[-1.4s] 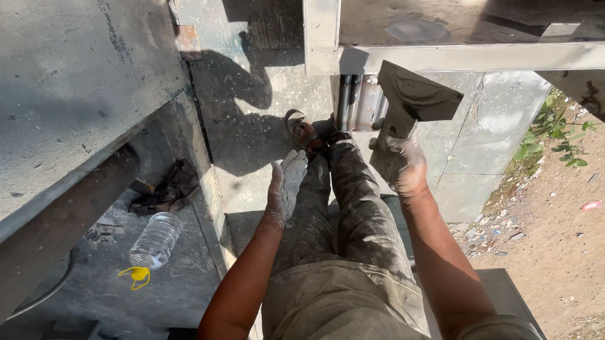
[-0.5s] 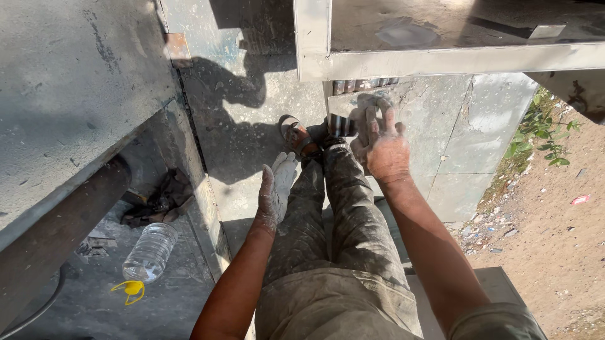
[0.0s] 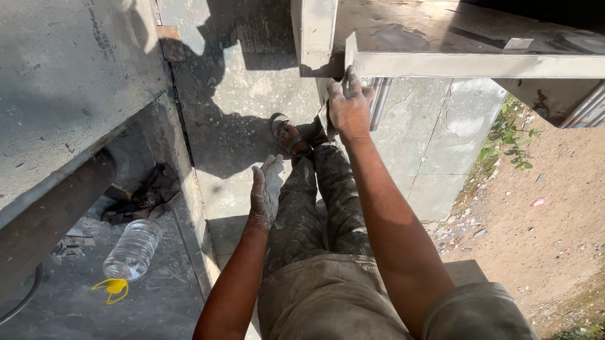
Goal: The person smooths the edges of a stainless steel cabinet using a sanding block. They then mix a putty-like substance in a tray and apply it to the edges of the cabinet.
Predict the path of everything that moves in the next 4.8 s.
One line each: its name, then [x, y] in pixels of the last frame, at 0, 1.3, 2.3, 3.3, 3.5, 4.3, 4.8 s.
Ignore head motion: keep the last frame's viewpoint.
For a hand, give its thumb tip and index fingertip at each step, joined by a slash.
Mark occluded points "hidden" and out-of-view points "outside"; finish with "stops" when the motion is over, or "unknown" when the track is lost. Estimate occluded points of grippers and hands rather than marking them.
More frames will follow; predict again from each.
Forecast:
wide metal putty scraper: [348, 68] [365, 77] [566, 158] outside outside [575, 99] [529, 81]
left hand: [253, 167]/[273, 155] [263, 179]/[281, 166] [452, 153]/[453, 160] [507, 132]/[489, 136] [533, 142]/[520, 146] [470, 152]/[461, 155] [458, 150]/[450, 154]
right hand: [333, 84]/[336, 74] [343, 114]/[363, 77] [545, 187]/[570, 158] [589, 134]/outside [577, 123]/outside [536, 123]/[571, 94] [502, 127]/[532, 96]

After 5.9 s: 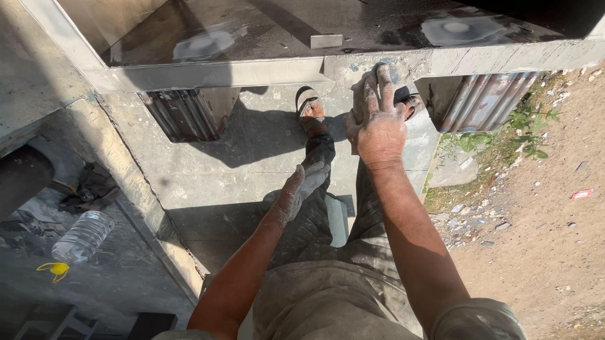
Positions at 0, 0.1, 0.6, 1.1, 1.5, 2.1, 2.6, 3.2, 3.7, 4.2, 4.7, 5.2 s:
wide metal putty scraper: [376, 74] [379, 115] [415, 76] [452, 69] [469, 95] [532, 67] [441, 102] [347, 64] [470, 27] [551, 196] [522, 148] outside
left hand: [300, 163]/[324, 162] [300, 160]/[324, 160] [302, 159]/[324, 159] [312, 159]/[333, 159] [326, 156]/[345, 156] [358, 154]/[373, 156] [377, 149]/[388, 149] [355, 143]/[370, 141] [351, 138]/[368, 137] [484, 87]/[550, 85] [433, 72]/[469, 66] [438, 103]/[468, 81]
right hand: [349, 129]/[370, 95] [352, 154]/[366, 119] [385, 128]/[409, 89] [415, 116]/[445, 74] [435, 137]/[462, 93] [487, 122]/[520, 79] [430, 158]/[446, 110] [331, 117]/[333, 68] [435, 62]/[458, 30] [543, 234]/[537, 199] [541, 222]/[529, 174] outside

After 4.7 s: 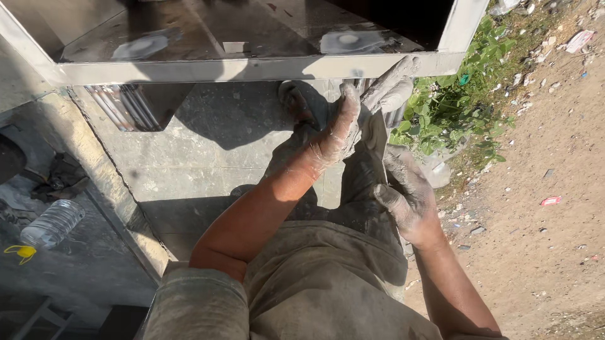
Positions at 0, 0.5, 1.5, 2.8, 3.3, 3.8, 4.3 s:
wide metal putty scraper: [376, 137] [486, 77] [499, 15] outside [464, 30] [533, 12] [463, 61]
left hand: [316, 75]/[349, 72] [307, 100]/[353, 85] [370, 120]/[402, 113] [359, 106]/[398, 100] [323, 118]/[359, 115] [311, 122]/[345, 119] [304, 132]/[342, 124]
right hand: [386, 196]/[385, 159] [499, 115]/[472, 98] [511, 41]/[484, 31] outside [448, 76]/[453, 41] [515, 58]/[521, 18] [463, 80]/[463, 64]

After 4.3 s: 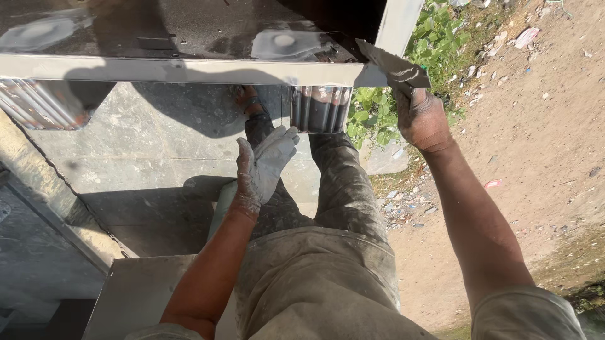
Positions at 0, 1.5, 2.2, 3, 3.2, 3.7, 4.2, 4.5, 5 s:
wide metal putty scraper: [399, 72] [365, 84] [364, 81] [308, 83] [341, 124] [362, 79] [276, 101] [318, 76] [330, 177]
left hand: [236, 141]/[282, 128] [207, 141]/[245, 126] [213, 140]/[250, 129] [218, 142]/[255, 133] [220, 140]/[256, 133] [221, 142]/[257, 135] [225, 140]/[257, 135] [221, 141]/[257, 134] [233, 273]/[282, 176]
right hand: [399, 91]/[399, 75] [343, 126]/[358, 94] [343, 117]/[357, 85] [291, 129]/[299, 87] [327, 162]/[339, 124] [339, 119]/[356, 84] [273, 153]/[273, 112] [296, 121]/[308, 82] [356, 213]/[336, 163]

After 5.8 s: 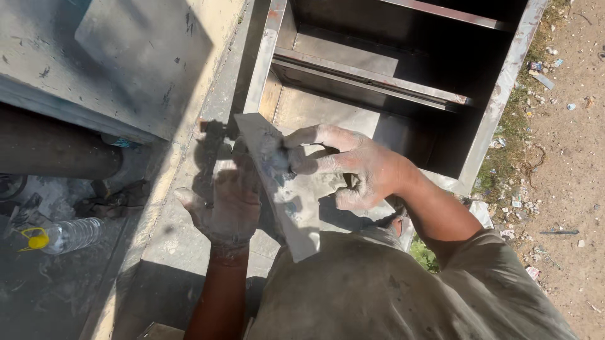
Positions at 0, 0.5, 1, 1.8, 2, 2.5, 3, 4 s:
wide metal putty scraper: [288, 184] [162, 105] [138, 71] [300, 28] outside outside outside outside
left hand: [176, 195]/[217, 156] [96, 98]/[160, 68] outside outside outside outside outside outside
right hand: [338, 193]/[308, 170] [216, 140]/[180, 113] [165, 82]/[146, 59] [293, 42]/[304, 38] outside outside outside outside

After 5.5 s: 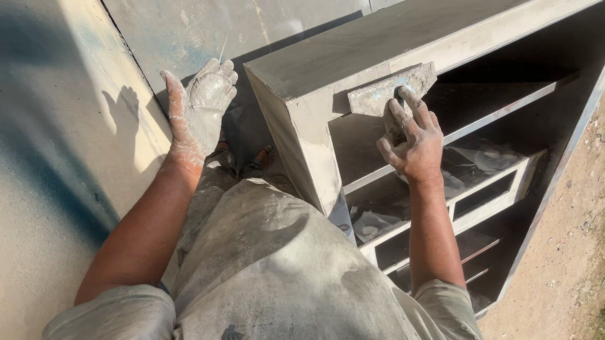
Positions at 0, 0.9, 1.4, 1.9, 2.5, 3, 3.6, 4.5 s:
wide metal putty scraper: [392, 94] [455, 54] [472, 83] [520, 51] [352, 127] [300, 180] [290, 176] [306, 213]
left hand: [163, 76]/[218, 61] [182, 72]/[232, 71] [195, 51]/[243, 62] outside outside outside outside outside/[354, 23]
right hand: [381, 149]/[387, 109] [448, 112]/[455, 76] [464, 111]/[470, 84] [520, 47]/[519, 46] [335, 148]/[349, 137] [260, 199]/[297, 181] [241, 186]/[278, 178] [267, 223]/[300, 217]

